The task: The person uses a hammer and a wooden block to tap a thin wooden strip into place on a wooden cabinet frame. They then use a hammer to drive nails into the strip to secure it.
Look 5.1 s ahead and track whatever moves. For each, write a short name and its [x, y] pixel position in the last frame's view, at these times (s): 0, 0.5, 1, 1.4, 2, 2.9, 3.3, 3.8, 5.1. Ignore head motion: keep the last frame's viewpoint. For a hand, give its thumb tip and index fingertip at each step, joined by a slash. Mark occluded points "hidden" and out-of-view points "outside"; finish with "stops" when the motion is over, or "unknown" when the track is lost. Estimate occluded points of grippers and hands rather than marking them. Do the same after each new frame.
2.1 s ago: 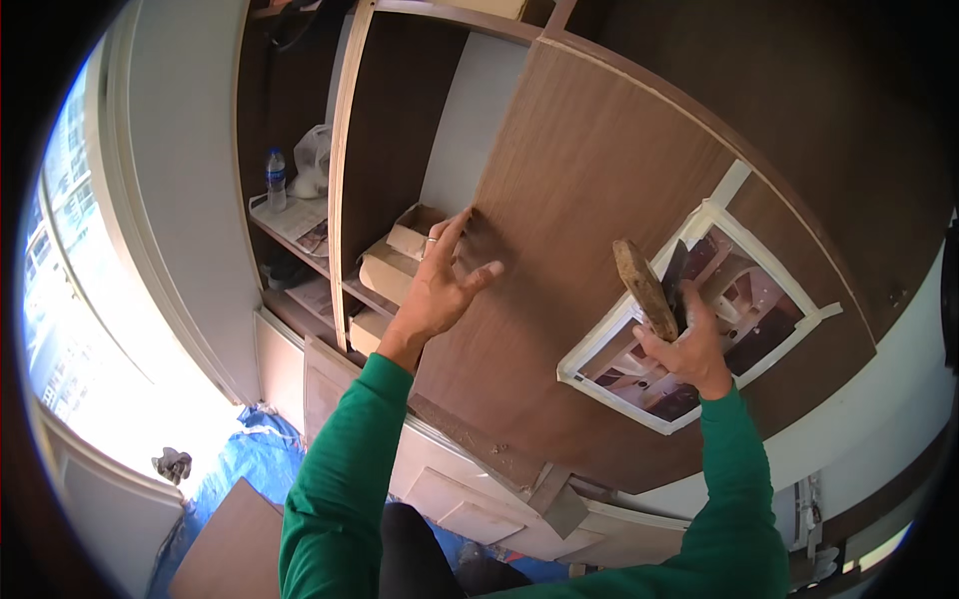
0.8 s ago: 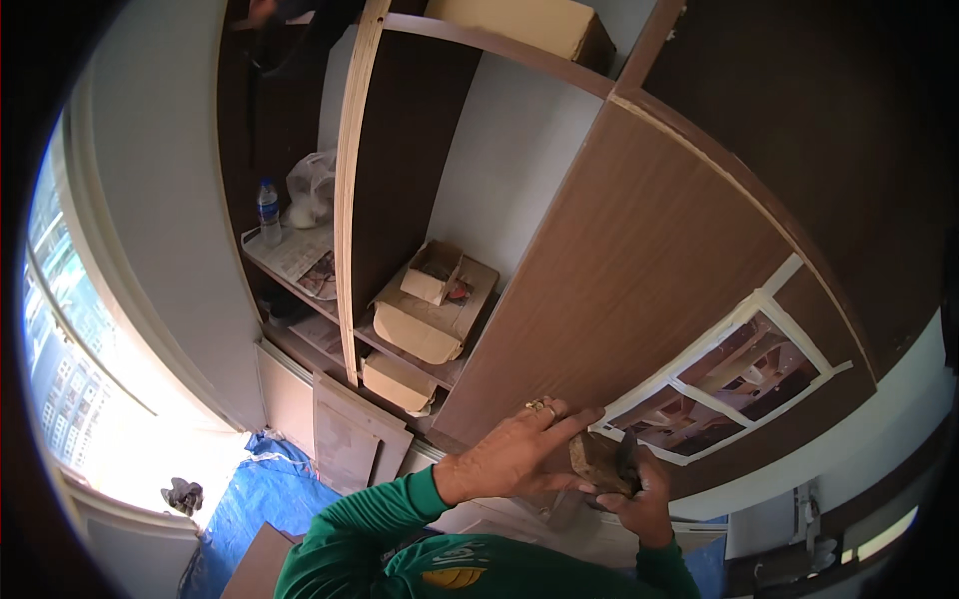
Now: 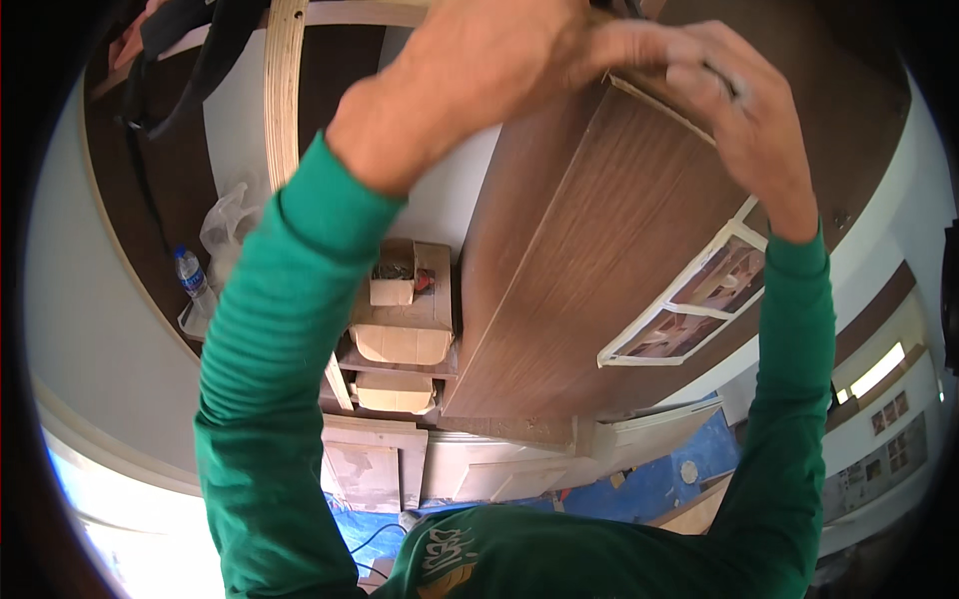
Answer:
wooden hand plane: [652, 52] [619, 81] [554, 48] [554, 50] [691, 121] [584, 76] [550, 44] [669, 108] [755, 173]
left hand: [646, 71]/[619, 19] [619, 59]/[568, 30] outside outside/[486, 13] [675, 34]/[632, 47] outside/[556, 13] outside [631, 14]/[597, 39] [754, 111]/[720, 116]
right hand: [665, 81]/[669, 38] [630, 105]/[641, 58] [581, 85]/[621, 74] [583, 85]/[621, 73] [697, 135]/[705, 123] [617, 77]/[631, 69] [621, 75]/[625, 64] [696, 122]/[700, 115] [770, 209]/[774, 193]

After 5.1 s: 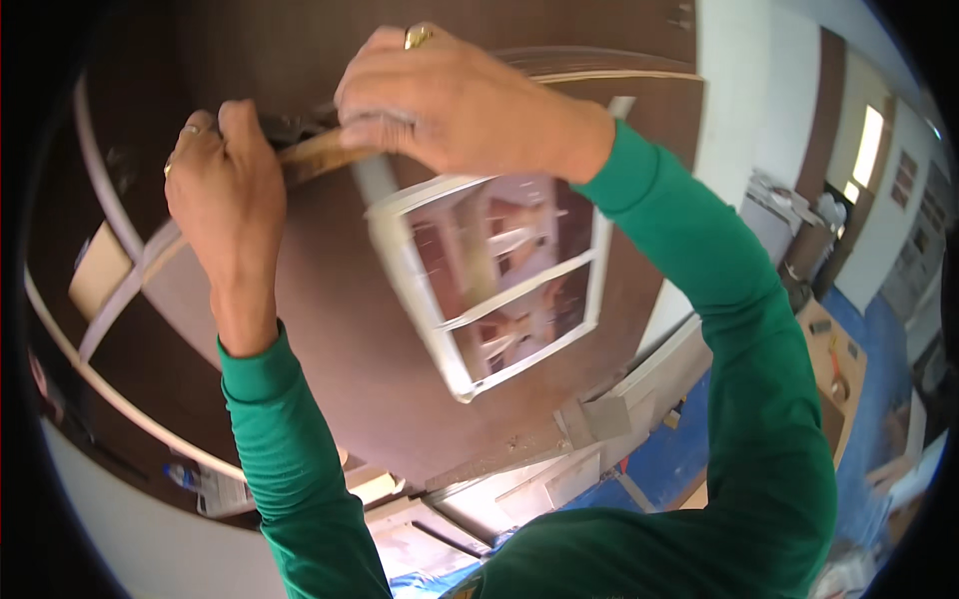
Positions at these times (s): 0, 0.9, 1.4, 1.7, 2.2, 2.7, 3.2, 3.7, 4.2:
wooden hand plane: [307, 147] [671, 513] [645, 531] [659, 525] [693, 439] [717, 364] [708, 364] [700, 377] [723, 348]
right hand: [355, 163]/[362, 127] [664, 537]/[672, 537] [633, 553]/[644, 554] [647, 547]/[658, 551] [683, 462]/[691, 460] [722, 379]/[710, 360] [723, 376]/[711, 364] [716, 391]/[708, 383] [741, 356]/[725, 348]

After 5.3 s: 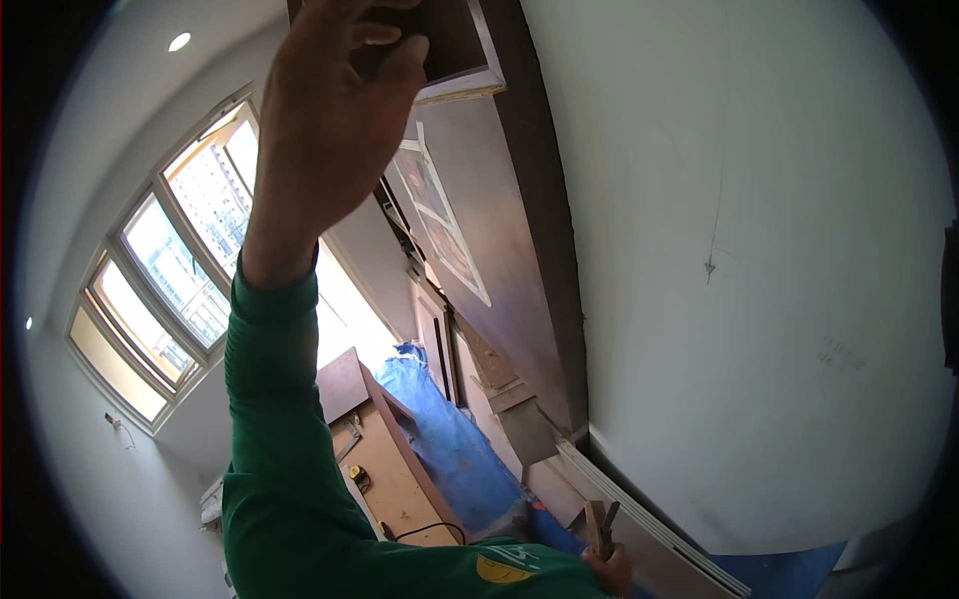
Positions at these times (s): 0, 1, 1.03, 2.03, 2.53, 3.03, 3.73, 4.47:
wooden hand plane: [599, 530] [545, 339] [543, 329] [495, 76] [499, 86] [501, 86] [468, 91] [460, 92]
left hand: [437, 69]/[454, 23] [549, 340]/[566, 310] [548, 325]/[568, 299] [448, 101]/[455, 56] [482, 109]/[476, 67] [488, 116]/[479, 71] [461, 112]/[454, 76] [448, 109]/[444, 77]
right hand: [587, 555]/[608, 548] [568, 450]/[613, 378] [567, 438]/[625, 365] [508, 67]/[565, 21] [519, 88]/[544, 42] [516, 89]/[532, 56] [491, 93]/[501, 61] [479, 93]/[493, 63]

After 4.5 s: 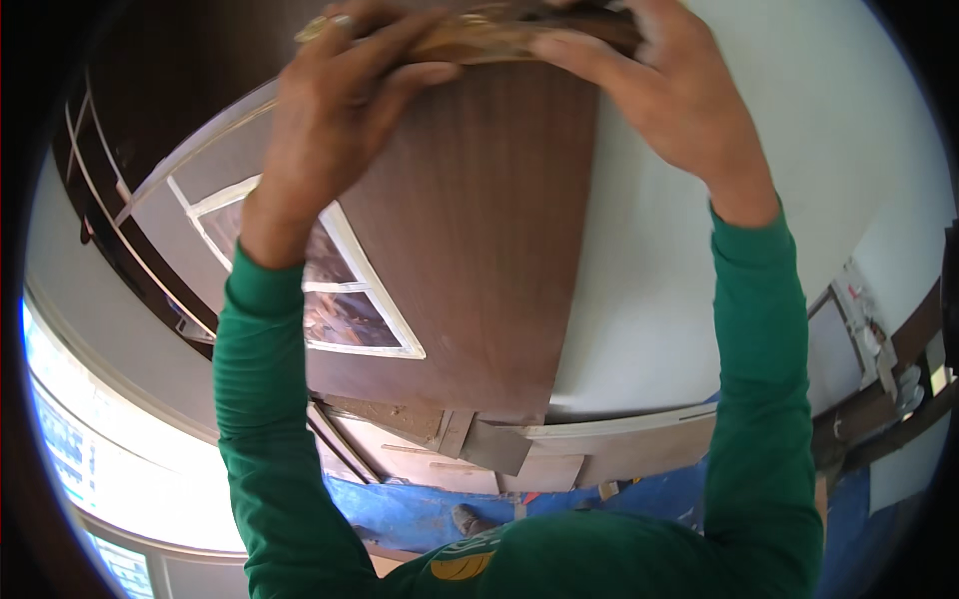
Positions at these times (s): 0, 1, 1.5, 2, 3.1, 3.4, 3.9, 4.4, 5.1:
wooden hand plane: [487, 36] [497, 40] [247, 109] [401, 49] [130, 205] [162, 329] [293, 434] [261, 393] [271, 412]
left hand: [439, 66]/[450, 13] [455, 77]/[436, 38] [249, 138]/[239, 94] [387, 91]/[381, 36] [139, 210]/[131, 190] [183, 349]/[174, 314] [288, 438]/[321, 444] [269, 419]/[269, 412] [267, 432]/[269, 427]
right hand: [551, 40]/[568, 7] [581, 34]/[583, 2] [288, 103]/[303, 67] [471, 43]/[487, 16] [138, 199]/[137, 180] [175, 329]/[166, 314] [304, 401]/[312, 385] [265, 410]/[272, 397] [263, 427]/[267, 420]

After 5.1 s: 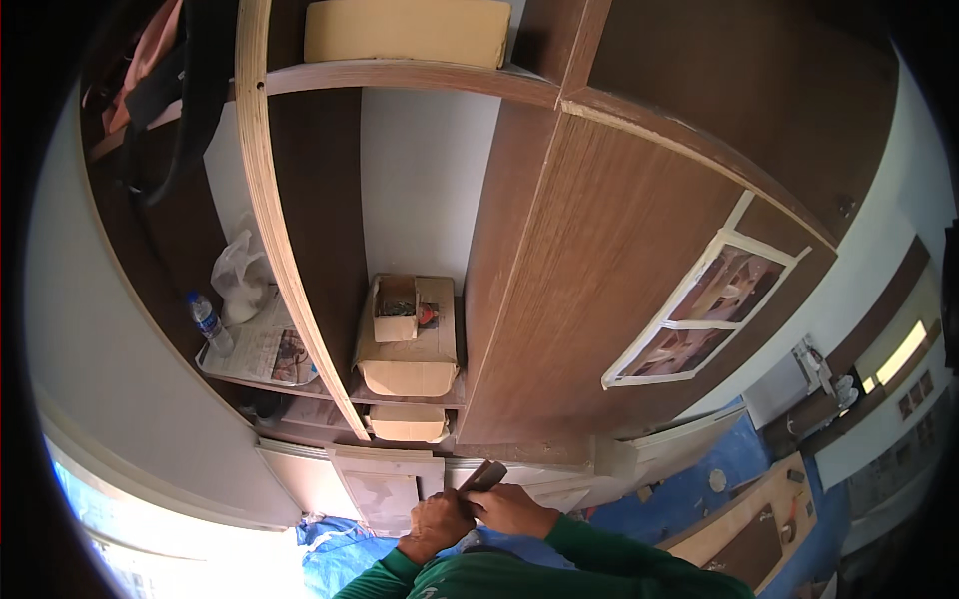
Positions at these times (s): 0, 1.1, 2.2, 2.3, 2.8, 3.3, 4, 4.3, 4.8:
wooden hand plane: [477, 485] [440, 508] outside outside outside outside stops
wooden-handled chisel: hidden outside outside outside outside outside [663, 563] [681, 434] [688, 264]
left hand: [469, 512]/[454, 505] [413, 543]/[414, 509] [452, 402]/[456, 367] [482, 327]/[475, 278] [479, 201]/[473, 172] [470, 161]/[428, 131] [521, 299]/[481, 247] [623, 375]/[655, 323] [601, 143]/[662, 133]
right hand: [470, 509]/[462, 497] [420, 522]/[422, 522] outside outside outside outside [621, 576]/[631, 577] [667, 471]/[698, 444] [658, 304]/[696, 235]

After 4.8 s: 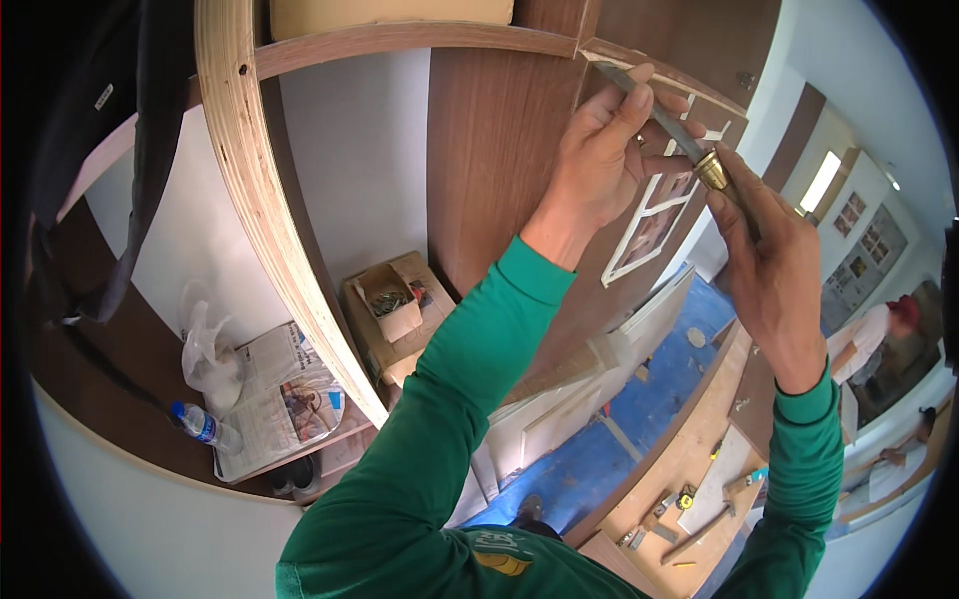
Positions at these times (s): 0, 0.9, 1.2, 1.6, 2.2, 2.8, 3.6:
wooden-handled chisel: [704, 165] [715, 161] [702, 153] [750, 187] [751, 201] [741, 202] [715, 203]
left hand: [637, 86]/[657, 70] [640, 80]/[668, 72] [633, 81]/[657, 79] [705, 198]/[769, 151] [728, 180]/[728, 166] [717, 182]/[722, 169] [692, 190]/[708, 171]
right hand: [721, 197]/[725, 148] [714, 190]/[723, 142] [708, 181]/[717, 139] [740, 194]/[751, 191] unknown

